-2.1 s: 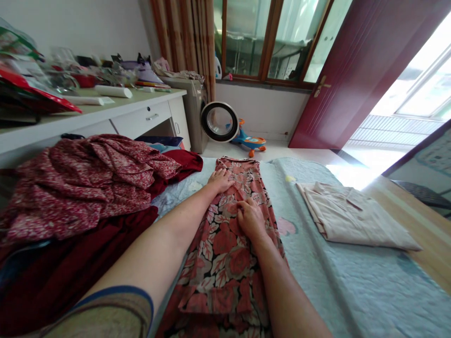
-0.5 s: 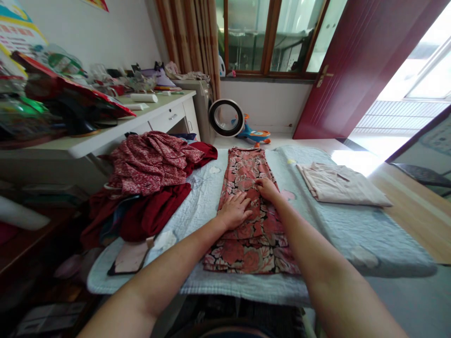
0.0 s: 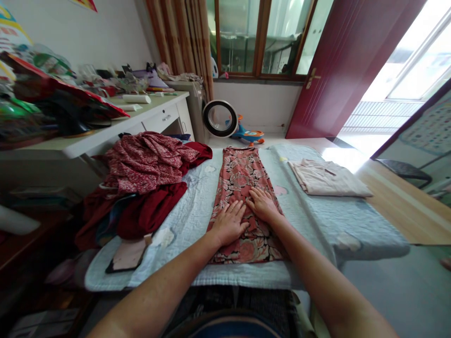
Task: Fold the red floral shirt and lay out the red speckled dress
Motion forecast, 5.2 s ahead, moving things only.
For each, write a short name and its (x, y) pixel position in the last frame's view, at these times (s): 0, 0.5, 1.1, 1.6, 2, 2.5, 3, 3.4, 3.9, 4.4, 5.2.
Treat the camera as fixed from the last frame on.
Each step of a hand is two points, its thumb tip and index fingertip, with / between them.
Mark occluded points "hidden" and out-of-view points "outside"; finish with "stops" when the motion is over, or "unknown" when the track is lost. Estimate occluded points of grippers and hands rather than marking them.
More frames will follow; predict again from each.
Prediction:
left hand: (249, 223)/(247, 206) (247, 226)/(254, 225) (250, 230)/(254, 228) (251, 232)/(257, 230) (250, 232)/(256, 231) (249, 230)/(252, 231) (236, 247)/(237, 247) (250, 250)/(251, 247) (262, 243)/(261, 234) (262, 231)/(262, 231) (263, 236)/(265, 235)
right hand: (247, 200)/(247, 192) (255, 206)/(254, 198) (258, 218)/(254, 209) (262, 220)/(269, 207) (261, 225)/(257, 219) (258, 230)/(250, 225) (258, 232)/(253, 230) (289, 222)/(285, 222) (273, 248)/(275, 249) (280, 244)/(276, 245) (275, 253)/(269, 259)

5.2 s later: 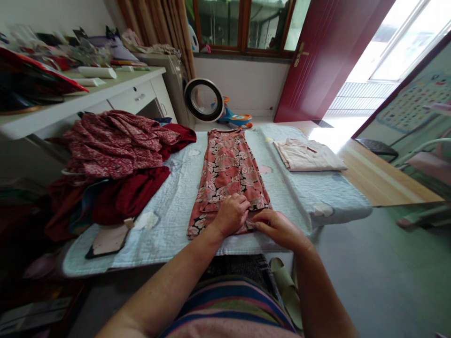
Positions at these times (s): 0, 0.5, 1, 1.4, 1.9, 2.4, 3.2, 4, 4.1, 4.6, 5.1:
left hand: (247, 212)/(249, 210) (258, 205)/(259, 203) (260, 198)/(259, 200) (263, 214)/(265, 211) (265, 218)/(266, 216) (265, 217)/(267, 210) (243, 211)/(244, 196) (244, 212)/(246, 198) (244, 212)/(246, 198) (243, 213)/(246, 199) (237, 205)/(239, 195)
right hand: (257, 224)/(252, 229) (272, 207)/(269, 200) (270, 210)/(272, 212) (274, 217)/(276, 212) (274, 209)/(265, 209) (270, 200)/(261, 201) (241, 189)/(234, 189) (238, 172)/(236, 160) (234, 182)/(232, 160) (240, 169)/(243, 156) (237, 166)/(235, 160)

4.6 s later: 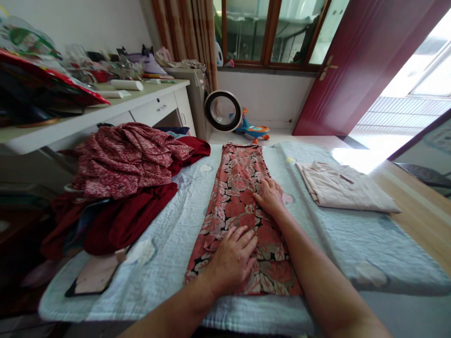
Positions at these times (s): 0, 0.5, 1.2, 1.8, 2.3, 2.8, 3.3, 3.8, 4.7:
red floral shirt: (243, 216) (243, 218) (243, 219) (240, 215) (238, 208) stops
left hand: (257, 260)/(261, 240) (250, 250)/(253, 235) (223, 240)/(228, 231) (245, 176)/(246, 175) (239, 162)/(241, 158) (229, 151)/(232, 150) (232, 156)/(233, 151) (232, 156)/(233, 148) (233, 154)/(233, 153)
right hand: (255, 194)/(260, 179) (252, 191)/(250, 183) (242, 190)/(242, 181) (244, 192)/(243, 184) (245, 191)/(243, 184) (245, 191)/(243, 183) (247, 187)/(244, 179) (248, 187)/(244, 184) (248, 188)/(244, 185)

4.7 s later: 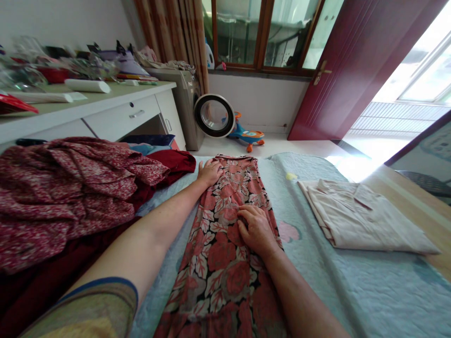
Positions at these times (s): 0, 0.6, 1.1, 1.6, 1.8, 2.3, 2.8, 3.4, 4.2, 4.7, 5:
red floral shirt: (228, 244) (226, 246) (227, 245) (228, 242) (229, 240) (228, 240) (228, 239) (228, 252) (236, 262) (234, 268) (233, 267)
left hand: (222, 170)/(223, 168) (235, 184)/(238, 179) (252, 185)/(252, 181) (252, 176)/(261, 176) (253, 178)/(260, 179) (254, 177)/(260, 170) (259, 180)/(259, 173) (247, 241)/(246, 221) (248, 276)/(247, 249) (247, 334)/(248, 305) outside/(251, 316)
right hand: (240, 221)/(235, 217) (239, 221)/(235, 217) (238, 221)/(235, 217) (240, 219)/(235, 216) (249, 215)/(242, 210) (249, 216)/(244, 208) (249, 216)/(245, 207) (249, 214)/(246, 207) (253, 211)/(254, 204) (252, 235)/(252, 218) (255, 255)/(254, 238)

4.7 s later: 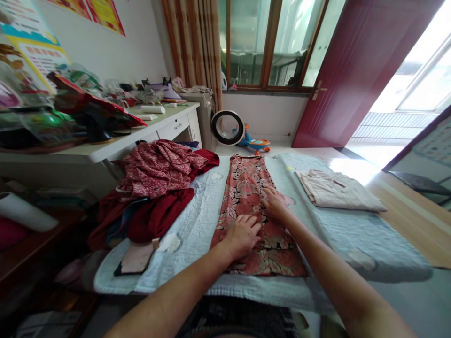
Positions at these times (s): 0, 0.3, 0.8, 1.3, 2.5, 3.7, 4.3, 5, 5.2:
left hand: (262, 238)/(262, 227) (259, 244)/(264, 233) (258, 241)/(259, 241) (250, 236)/(256, 229) (229, 234)/(235, 231) (219, 243)/(224, 243) (219, 243)/(221, 245) (219, 245)/(230, 235) (219, 244)/(227, 239)
right hand: (263, 198)/(262, 189) (265, 209)/(264, 201) (263, 224)/(257, 216) (257, 233)/(254, 224) (264, 239)/(255, 223) (266, 240)/(254, 226) (261, 236)/(254, 227) stops

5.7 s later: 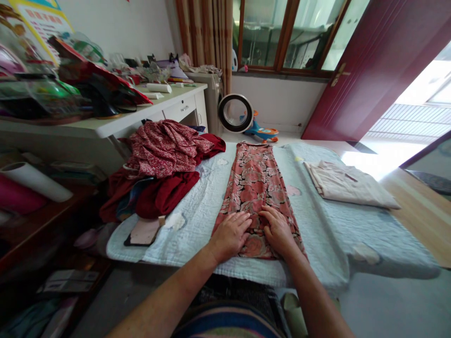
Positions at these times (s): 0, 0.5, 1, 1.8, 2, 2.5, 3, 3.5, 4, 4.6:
left hand: (249, 235)/(255, 222) (248, 235)/(253, 222) (247, 234)/(254, 221) (244, 229)/(250, 221) (244, 227)/(248, 222) (243, 231)/(249, 222) (252, 248)/(256, 228) (252, 247)/(257, 227) (252, 249)/(257, 227) (250, 243)/(255, 228)
right hand: (269, 225)/(258, 214) (263, 224)/(254, 218) (264, 225)/(257, 219) (284, 226)/(277, 221) (285, 224)/(280, 220) (290, 229)/(282, 221) (285, 235)/(286, 222) (283, 240)/(282, 227) (278, 244)/(277, 230) (261, 243)/(261, 228)

